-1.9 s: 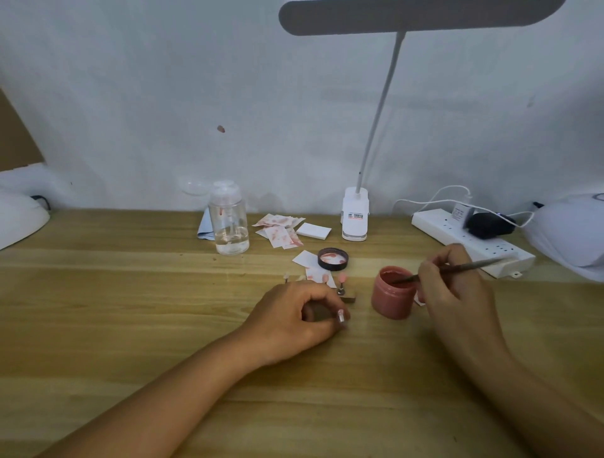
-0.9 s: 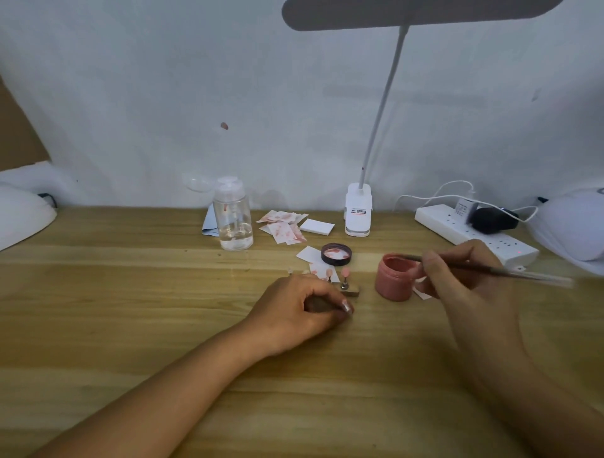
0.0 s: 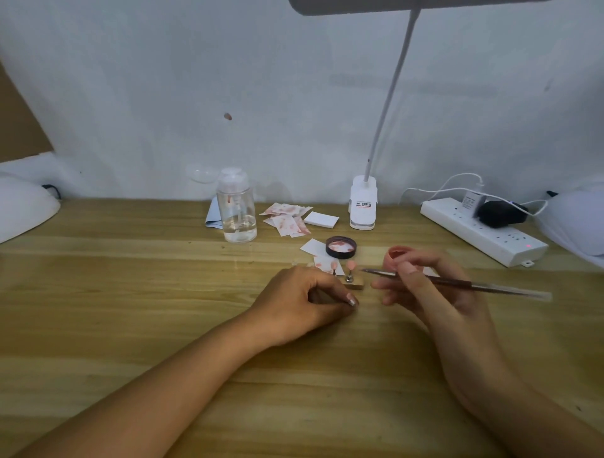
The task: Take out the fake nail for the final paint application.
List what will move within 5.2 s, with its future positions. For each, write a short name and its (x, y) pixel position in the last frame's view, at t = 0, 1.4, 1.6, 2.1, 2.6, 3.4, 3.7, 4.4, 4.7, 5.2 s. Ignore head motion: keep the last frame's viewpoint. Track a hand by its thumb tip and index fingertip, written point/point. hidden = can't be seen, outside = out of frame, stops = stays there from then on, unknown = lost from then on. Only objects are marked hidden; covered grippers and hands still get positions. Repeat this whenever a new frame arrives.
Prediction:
nail brush with brown handle: (455, 283) (447, 293) (454, 299) (448, 304) (482, 284) (480, 269) (464, 283) (451, 293) stops
right hand: (399, 267)/(395, 268) (389, 282)/(385, 279) (395, 290)/(405, 299) (388, 297)/(395, 301) (424, 254)/(422, 251) (445, 252)/(439, 260) (406, 269)/(406, 279) (397, 286)/(401, 296) (390, 289)/(399, 297) (389, 292)/(398, 300)

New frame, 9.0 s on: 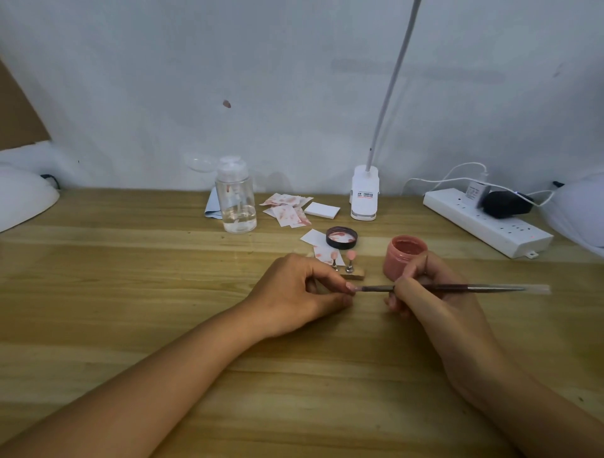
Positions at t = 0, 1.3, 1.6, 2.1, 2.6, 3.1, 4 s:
nail brush with brown handle: (453, 288) (483, 264) (484, 264) (448, 281) (447, 283) (450, 286) (487, 273)
right hand: (394, 283)/(401, 287) (430, 248)/(436, 257) (434, 242)/(439, 250) (393, 278)/(399, 285) (389, 283)/(397, 286) (390, 285)/(397, 287) (449, 253)/(435, 249)

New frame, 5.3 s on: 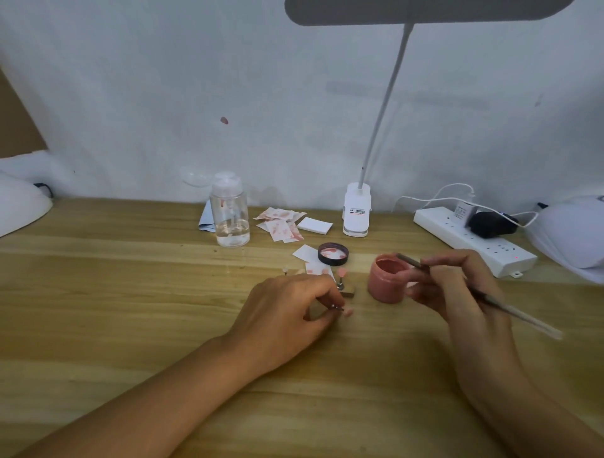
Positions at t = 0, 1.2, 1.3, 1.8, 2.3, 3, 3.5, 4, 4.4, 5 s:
nail brush with brown handle: (476, 294) (439, 302) (440, 304) (437, 306) (433, 314) (438, 314) (440, 318) (438, 318) (443, 316) (441, 313)
fake nail on small metal peg: (346, 312) (340, 305) (340, 307) (340, 304) (339, 300) stops
right hand: (430, 266)/(423, 264) (380, 301)/(387, 305) (382, 300)/(388, 304) (378, 298)/(388, 304) (375, 296)/(381, 294) (376, 300)/(384, 302) (376, 304)/(382, 302) (374, 304)/(384, 304) (379, 304)/(389, 305) (379, 300)/(387, 301)

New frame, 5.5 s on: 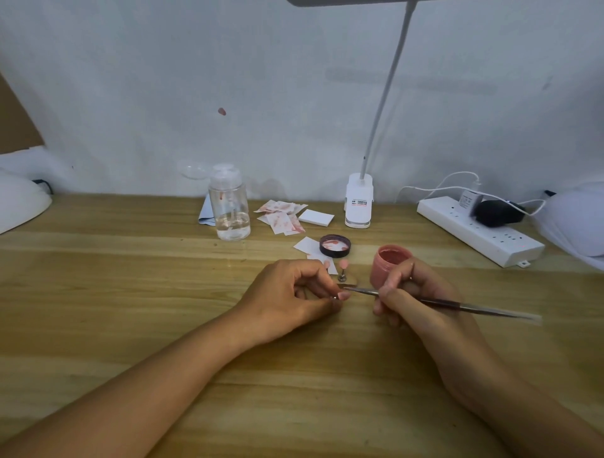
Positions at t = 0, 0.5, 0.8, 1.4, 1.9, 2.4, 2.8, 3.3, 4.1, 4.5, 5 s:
nail brush with brown handle: (439, 303) (440, 308) (440, 308) (441, 310) (443, 310) (452, 311) (422, 307) (408, 314) (456, 290) stops
fake nail on small metal peg: (343, 296) (348, 303) (349, 305) (349, 303) (348, 302) (349, 296) (367, 284) (363, 283) (348, 277) (350, 282) (349, 284)
left hand: (344, 304)/(342, 299) (354, 306)/(343, 298) (351, 308)/(344, 302) (345, 309)/(342, 303) (348, 307)/(344, 302) (348, 301)/(344, 301) (359, 293)/(370, 286) (360, 290)/(364, 272) (341, 285)/(346, 282) (344, 288)/(346, 284) (342, 291)/(342, 290)
right hand: (376, 289)/(386, 293) (377, 299)/(386, 300) (376, 301)/(385, 302) (374, 304)/(385, 304) (376, 303)/(389, 305) (391, 267)/(396, 261) (381, 281)/(378, 278) (360, 294)/(375, 256) (415, 260)/(421, 264) (411, 269)/(421, 269) (413, 261)/(424, 268)

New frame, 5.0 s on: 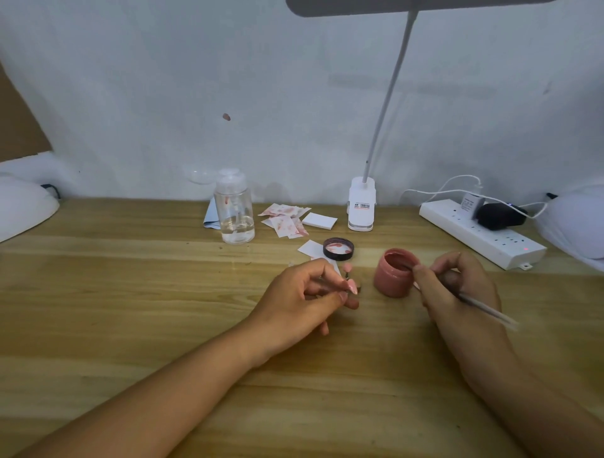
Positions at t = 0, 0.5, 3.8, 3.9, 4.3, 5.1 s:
nail brush with brown handle: (456, 294) (427, 357) hidden hidden hidden (401, 303)
fake nail on small metal peg: (353, 286) (348, 281) (365, 284) (365, 287) (366, 292) (353, 271)
left hand: (346, 293)/(345, 292) (344, 289)/(339, 287) (354, 293)/(356, 287) (355, 293)/(358, 287) (357, 289)/(352, 278) (314, 288)/(309, 265)
right hand: (416, 264)/(427, 270) (378, 317)/(381, 306) unknown

